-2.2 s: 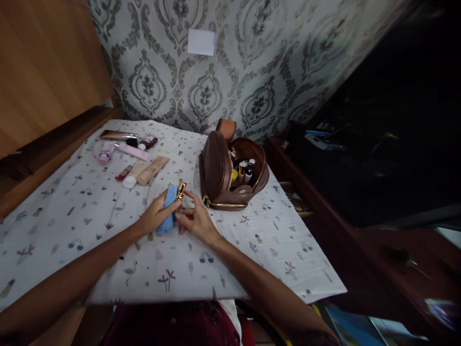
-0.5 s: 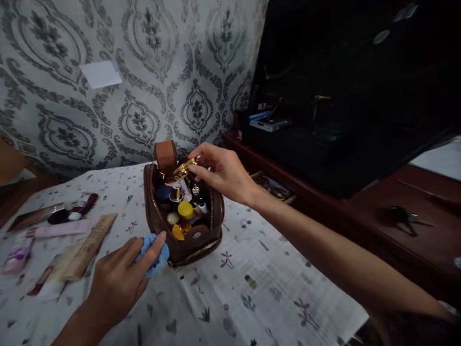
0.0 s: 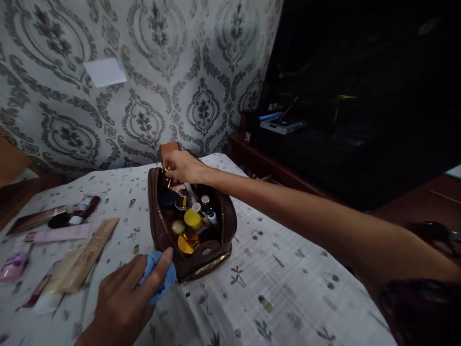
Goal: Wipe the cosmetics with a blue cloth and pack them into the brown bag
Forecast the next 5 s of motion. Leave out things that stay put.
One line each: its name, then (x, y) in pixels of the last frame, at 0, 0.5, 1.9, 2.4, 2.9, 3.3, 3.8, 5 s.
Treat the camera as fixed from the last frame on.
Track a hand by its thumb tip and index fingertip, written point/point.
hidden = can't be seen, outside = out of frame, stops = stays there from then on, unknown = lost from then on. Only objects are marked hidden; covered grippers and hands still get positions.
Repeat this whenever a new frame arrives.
blue cloth: (161, 275) (159, 277) (161, 276) (160, 277) (161, 277) (161, 277) (159, 277) (40, 270)
left hand: (148, 278)/(169, 251) (151, 278)/(169, 251) (152, 279)/(169, 253) (155, 279)/(169, 252) (154, 279)/(169, 252) (155, 280)/(168, 252) (158, 280)/(169, 250) (40, 254)/(50, 247)

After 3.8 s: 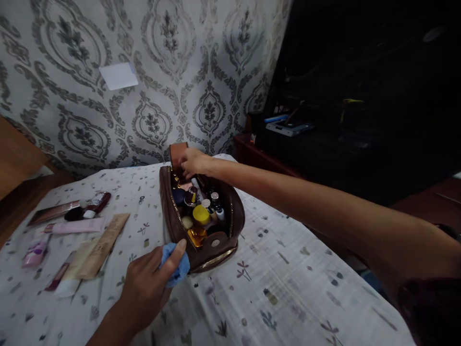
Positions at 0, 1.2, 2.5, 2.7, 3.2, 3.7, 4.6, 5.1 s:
blue cloth: (175, 263) (62, 257) (91, 278) (96, 282) (144, 288) (121, 317) (110, 337) (123, 327)
small dark round jar: (74, 213) (74, 213) (112, 247) (122, 256) (157, 283) (141, 284) (138, 288) (135, 297)
left hand: (173, 267)/(184, 239) (63, 242)/(69, 237) unknown
right hand: (181, 169)/(177, 171) (109, 324)/(130, 336) (131, 295)/(135, 295) (134, 294)/(138, 257) (139, 303)/(134, 281) (126, 311)/(127, 273) (130, 304)/(125, 281) (119, 327)/(119, 284)

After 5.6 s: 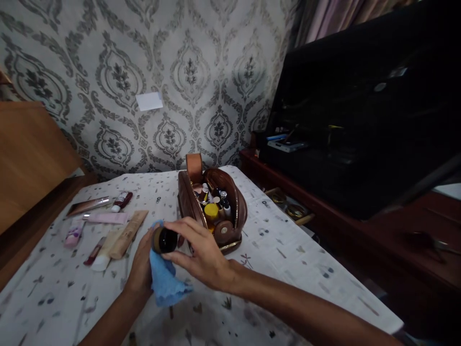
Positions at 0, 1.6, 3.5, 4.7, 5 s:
blue cloth: (165, 278) (185, 229) (59, 258) (90, 265) (134, 282)
left hand: (160, 231)/(166, 226) (188, 215)/(194, 202) (53, 231)/(59, 214) (94, 237)/(95, 238) (134, 244)/(137, 247)
right hand: (162, 258)/(159, 224) (202, 187)/(198, 181) (129, 293)/(129, 290) (135, 293)/(137, 287) (140, 279)/(139, 270)

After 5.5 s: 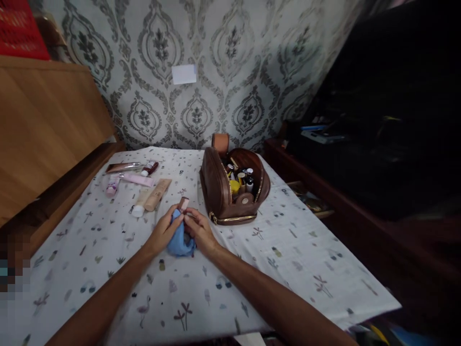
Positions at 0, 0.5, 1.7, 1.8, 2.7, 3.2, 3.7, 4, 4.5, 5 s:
blue cloth: (179, 238) (181, 240) (204, 224) (206, 223) (227, 248) (225, 253) stops
dark pink lip gloss: (182, 207) (191, 210) (256, 202) (256, 201) (255, 170) (258, 176) stops
right hand: (183, 215)/(181, 212) (181, 218)/(183, 217) (225, 240)/(222, 230) (231, 237)/(227, 228) (240, 182)/(241, 188) (240, 193)/(238, 193) (240, 190)/(238, 199) (238, 200)/(238, 200) (238, 198)/(239, 195) (241, 201)/(235, 197)

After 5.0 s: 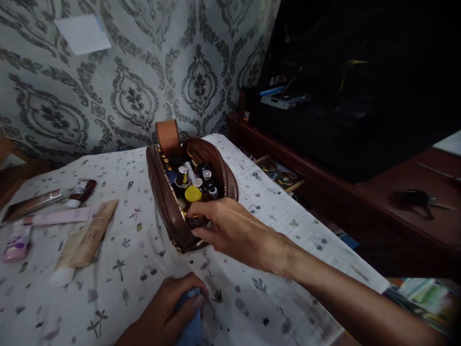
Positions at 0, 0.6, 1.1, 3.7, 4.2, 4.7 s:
blue cloth: (190, 319) (189, 321) (191, 318) hidden (28, 268) (70, 299)
short pink tube with purple print: (17, 244) (17, 244) (17, 244) hidden (14, 255) (50, 269)
right hand: (198, 229)/(187, 226) (191, 215)/(187, 216) (205, 231)/(203, 240) (122, 313)/(98, 324) (135, 304)/(112, 314) (121, 295)/(112, 280)

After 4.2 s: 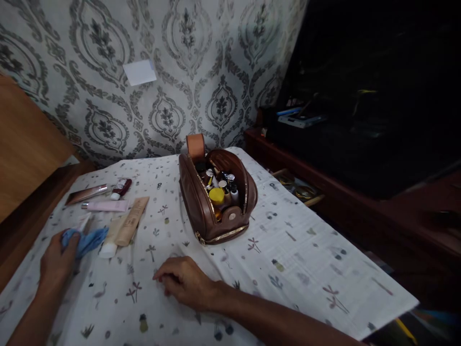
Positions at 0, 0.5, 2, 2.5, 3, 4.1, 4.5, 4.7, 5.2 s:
blue cloth: (85, 240) (125, 261) (118, 274) (150, 269) (146, 268) (149, 297) (202, 269) (225, 256) (220, 258)
short pink tube with purple print: (85, 225) (123, 230) (105, 315) (138, 300) (143, 291) (159, 319) (298, 230) (295, 208) (241, 193)
left hand: (77, 232)/(73, 234) (119, 246)/(119, 229) (103, 245)/(113, 251) (148, 258)/(157, 251) (149, 271)/(153, 247) (168, 284)/(171, 273) unknown
right hand: (166, 280)/(149, 283) (161, 265)/(152, 255) (144, 293)/(147, 268) (157, 282)/(156, 266) (162, 270)/(166, 253) (192, 287)/(190, 253) (319, 230)/(321, 209) (312, 205)/(322, 189) (236, 193)/(240, 181)

